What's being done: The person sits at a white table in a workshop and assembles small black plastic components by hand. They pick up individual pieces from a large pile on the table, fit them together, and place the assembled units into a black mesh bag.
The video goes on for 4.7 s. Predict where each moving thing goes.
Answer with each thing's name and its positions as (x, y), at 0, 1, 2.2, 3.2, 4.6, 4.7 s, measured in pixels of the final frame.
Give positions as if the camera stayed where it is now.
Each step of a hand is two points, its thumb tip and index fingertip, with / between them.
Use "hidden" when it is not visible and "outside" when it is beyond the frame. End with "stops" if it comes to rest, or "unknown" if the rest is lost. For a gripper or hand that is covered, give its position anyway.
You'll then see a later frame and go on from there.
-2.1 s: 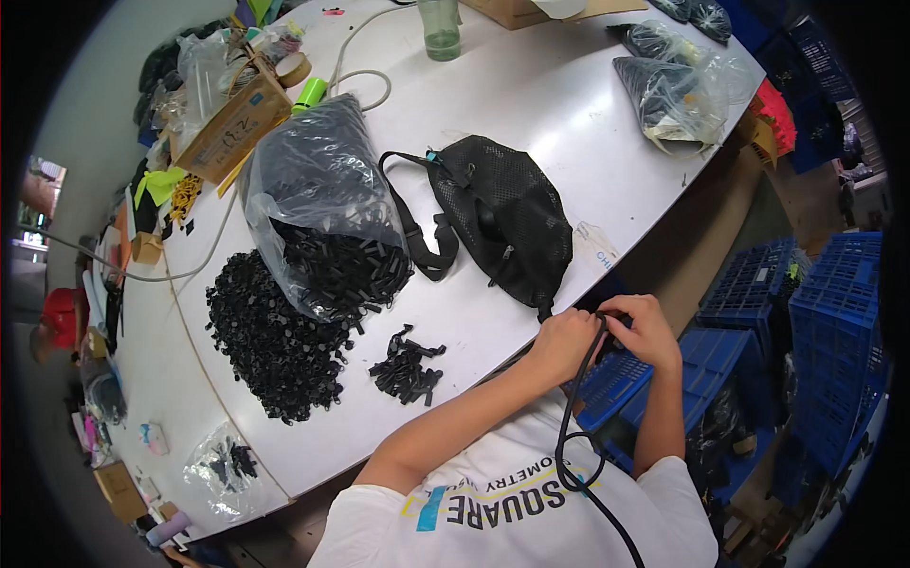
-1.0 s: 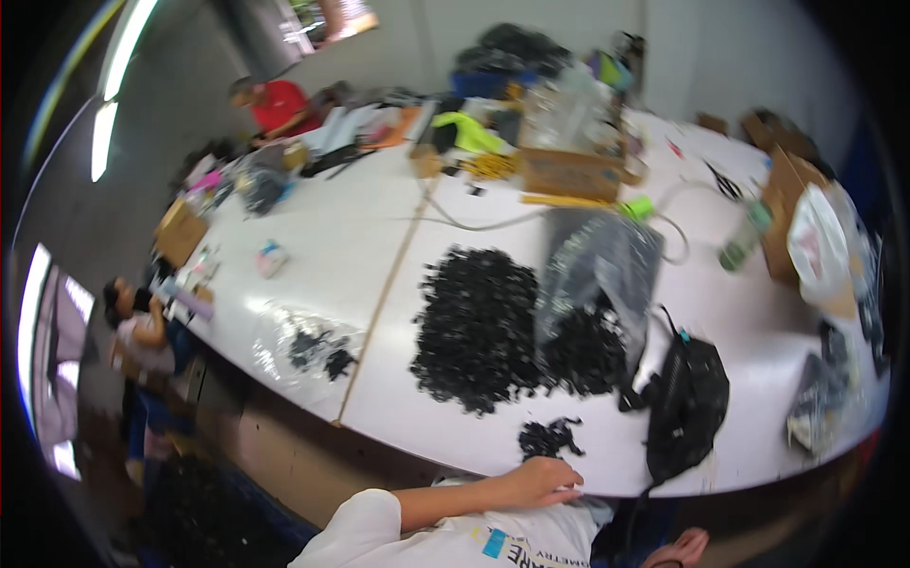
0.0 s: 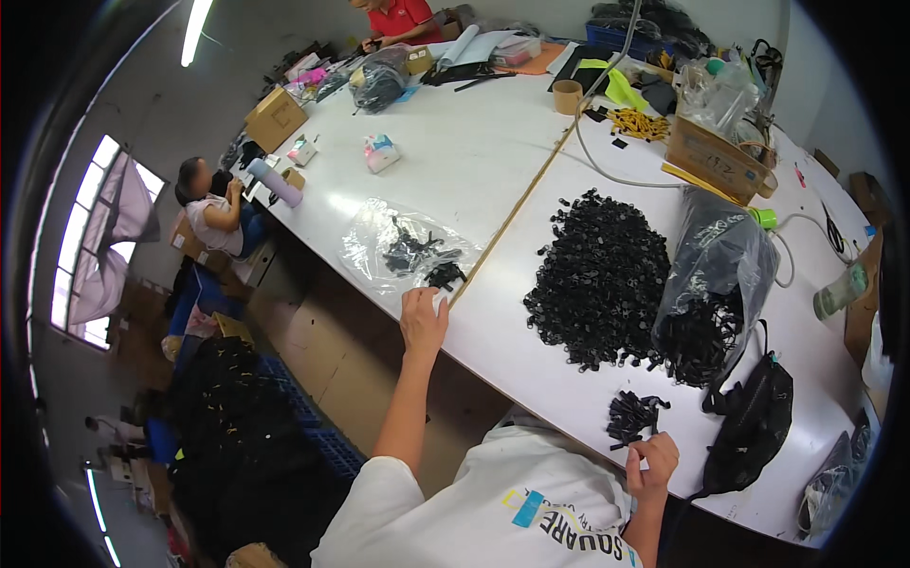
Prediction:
short black strap loop: hidden hidden (685, 367) (646, 411) (617, 448) (617, 446)
left hand: (445, 301)/(437, 291) (430, 279)/(423, 271) (581, 372)/(579, 363) (594, 362)/(583, 359) (610, 445)/(609, 442) (610, 447)/(609, 443)
right hand: (633, 449)/(634, 449) (622, 410)/(635, 397) (679, 357)/(683, 370) (652, 408)/(649, 403) (622, 449)/(621, 447) (622, 452)/(621, 450)

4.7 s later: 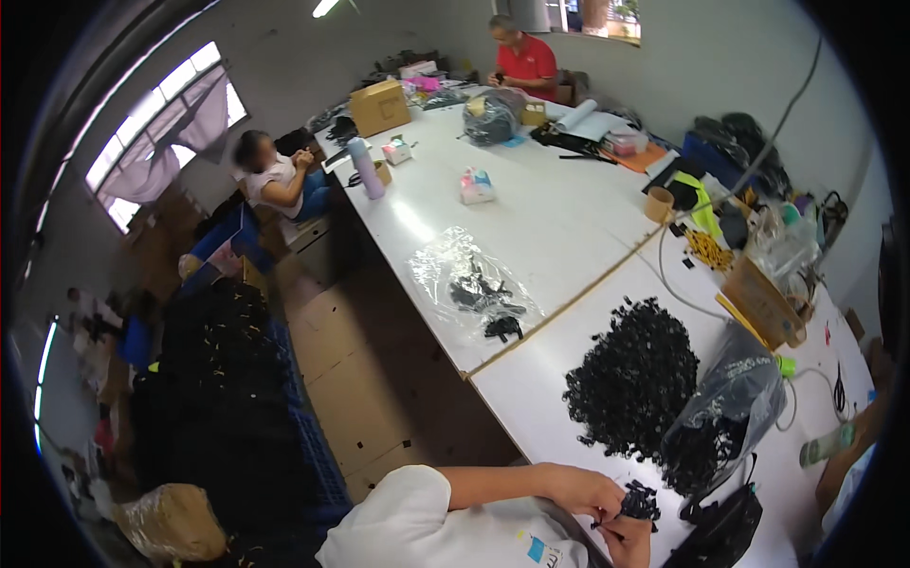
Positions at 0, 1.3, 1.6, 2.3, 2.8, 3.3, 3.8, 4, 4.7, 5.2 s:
short black strap loop: (603, 524) (613, 524) (596, 509) (616, 503) (617, 512) (614, 517) hidden hidden hidden hidden
small black plastic clip: hidden hidden (593, 496) (620, 501) (615, 508) (612, 508) hidden hidden hidden hidden
short black strap loop: hidden hidden hidden hidden hidden hidden hidden hidden (706, 486) (701, 464)
left hand: (597, 523)/(598, 520) (614, 502)/(618, 503) (592, 495)/(597, 493) (614, 499)/(623, 497) (615, 513)/(619, 505) (606, 503)/(600, 495) (595, 458)/(592, 448) (591, 456)/(595, 442) (599, 456)/(603, 447) (613, 449)/(614, 446)
right hand: (604, 531)/(604, 529) (601, 515)/(607, 514) (592, 510)/(597, 509) (605, 508)/(611, 508) (605, 515)/(614, 519) (608, 519)/(615, 521) (646, 509)/(674, 499) (663, 486)/(672, 482) (716, 483)/(711, 481) (703, 464)/(697, 466)

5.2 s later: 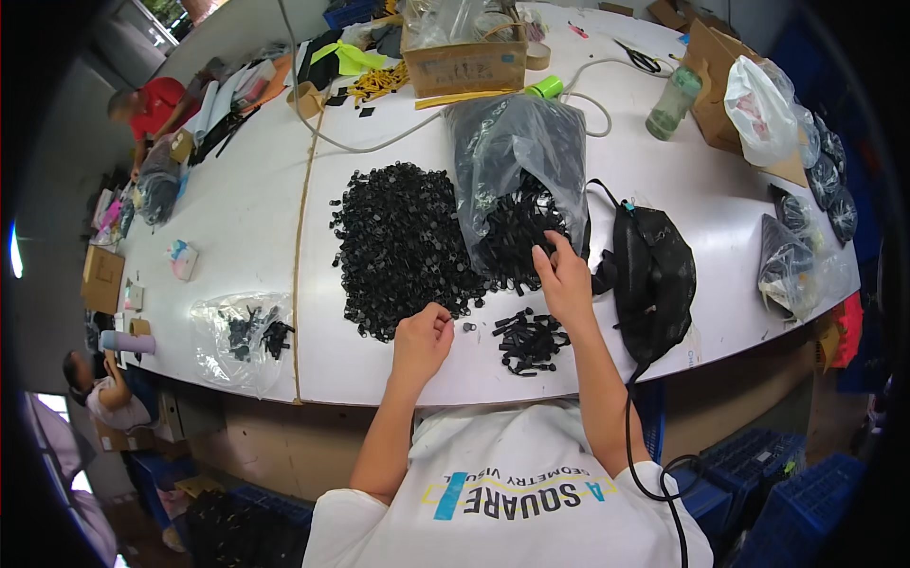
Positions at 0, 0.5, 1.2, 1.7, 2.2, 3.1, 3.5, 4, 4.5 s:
short black strap loop: (545, 247) (492, 335) (474, 350) (502, 366) (529, 372) (517, 369) (522, 370) (527, 372) (532, 374)
small black plastic clip: (442, 319) (462, 335) (465, 351) (493, 364) (509, 359) hidden hidden hidden (523, 370)
left hand: (449, 322)/(446, 321) (463, 333)/(458, 333) (465, 346)/(463, 357) (497, 362)/(494, 374) (511, 359)/(511, 354) (506, 379)/(515, 358) (513, 352)/(499, 351) (504, 351)/(497, 348) (523, 384)/(513, 380)
right hand: (544, 248)/(545, 252) (494, 342)/(497, 337) (485, 369)/(479, 346) (500, 378)/(505, 370) (519, 380)/(526, 372) (518, 370)/(519, 366) (498, 362)/(508, 354) (497, 363)/(509, 362) (530, 386)/(542, 384)

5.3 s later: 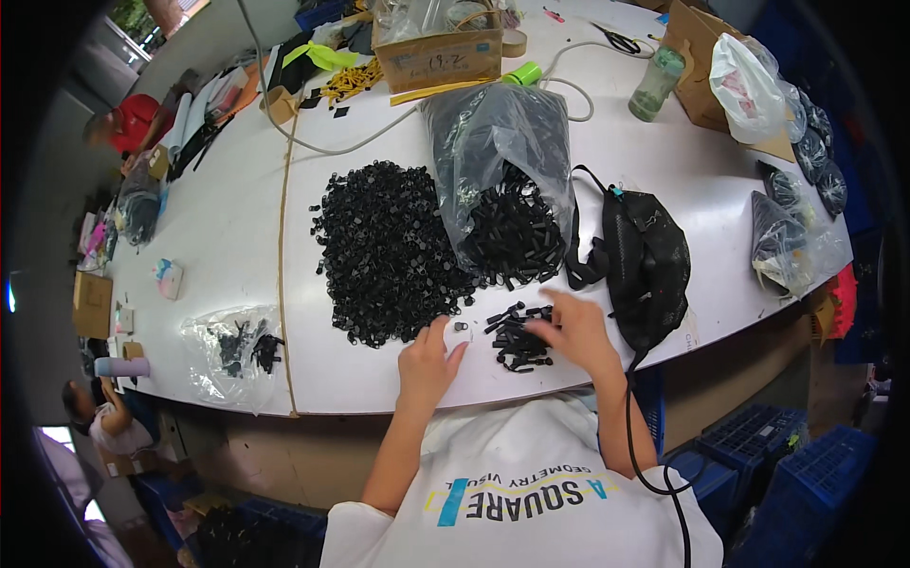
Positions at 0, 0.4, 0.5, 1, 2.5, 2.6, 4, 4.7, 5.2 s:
short black strap loop: hidden (551, 247) (553, 249) (550, 262) (503, 391) (504, 390) (507, 391) (501, 378) (509, 379)
small black plastic clip: (461, 327) (461, 327) (463, 325) (444, 323) (490, 391) (490, 389) (496, 388) (497, 377) (499, 374)
left hand: (466, 347)/(451, 324) (465, 335)/(454, 321) (464, 334)/(457, 322) (450, 329)/(446, 323) (486, 390)/(489, 385) (487, 388)/(488, 386) (488, 399)/(494, 386) (492, 389)/(498, 369) (497, 379)/(497, 377)
right hand: (539, 316)/(551, 305) (547, 272)/(558, 265) (548, 273)/(557, 265) (558, 253)/(554, 247) (503, 397)/(501, 394) (504, 396)/(502, 391) (500, 397)/(504, 393) (501, 389)/(510, 383) (504, 386)/(516, 384)

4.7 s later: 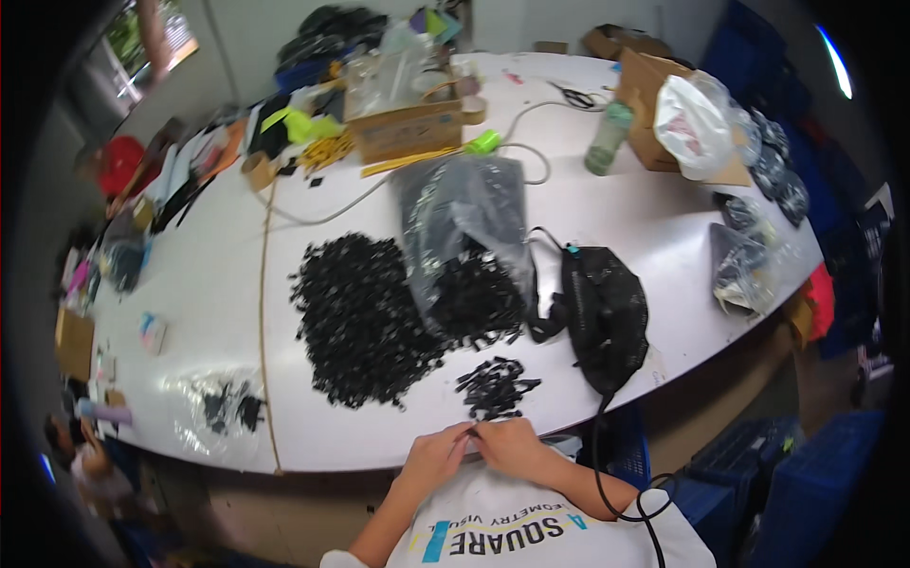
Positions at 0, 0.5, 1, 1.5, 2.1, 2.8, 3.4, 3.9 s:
short black strap loop: (473, 430) (481, 431) (488, 414) (474, 427) (507, 385) hidden hidden hidden
small black plastic clip: (469, 429) (471, 426) (475, 409) (467, 426) hidden hidden hidden hidden
short black strap loop: hidden hidden hidden hidden hidden (492, 294) (496, 271) (499, 264)
left hand: (466, 440)/(470, 422) (469, 431)/(470, 429) (473, 403)/(467, 403) (470, 430)/(459, 431) (423, 402)/(402, 401) (408, 406)/(398, 403) (401, 393)/(394, 390) (412, 389)/(405, 386)
right hand: (475, 440)/(483, 435) (477, 437)/(489, 435) (476, 420)/(484, 422) (479, 435)/(486, 432) (503, 393)/(513, 383) (487, 300)/(497, 291) (494, 269)/(497, 270) (495, 264)/(506, 276)

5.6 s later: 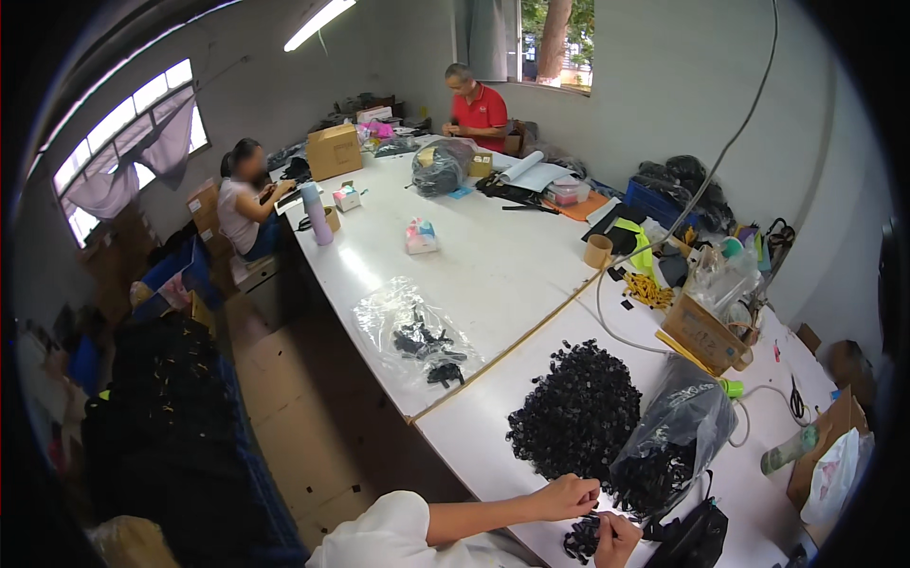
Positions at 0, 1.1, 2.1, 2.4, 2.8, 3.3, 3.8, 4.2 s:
short black strap loop: (603, 521) (603, 522) (588, 523) (555, 534) (555, 549) (554, 541) (575, 539) (565, 531)
small black plastic clip: (593, 504) (584, 506) (587, 515) (551, 530) (554, 537) (553, 537) (570, 534) hidden
left hand: (594, 502)/(589, 498) (587, 505)/(582, 504) (589, 513)/(578, 521) (559, 520)/(547, 531) (556, 531)/(561, 531) (548, 534)/(556, 532) (566, 539)/(578, 534) (554, 528)/(565, 527)
right hand: (605, 516)/(602, 516) (602, 526)/(606, 523) (582, 526)/(590, 521) (554, 540)/(563, 544) (549, 547)/(560, 548) (551, 548)/(556, 551) (571, 544)/(574, 541) (561, 539)/(565, 536)

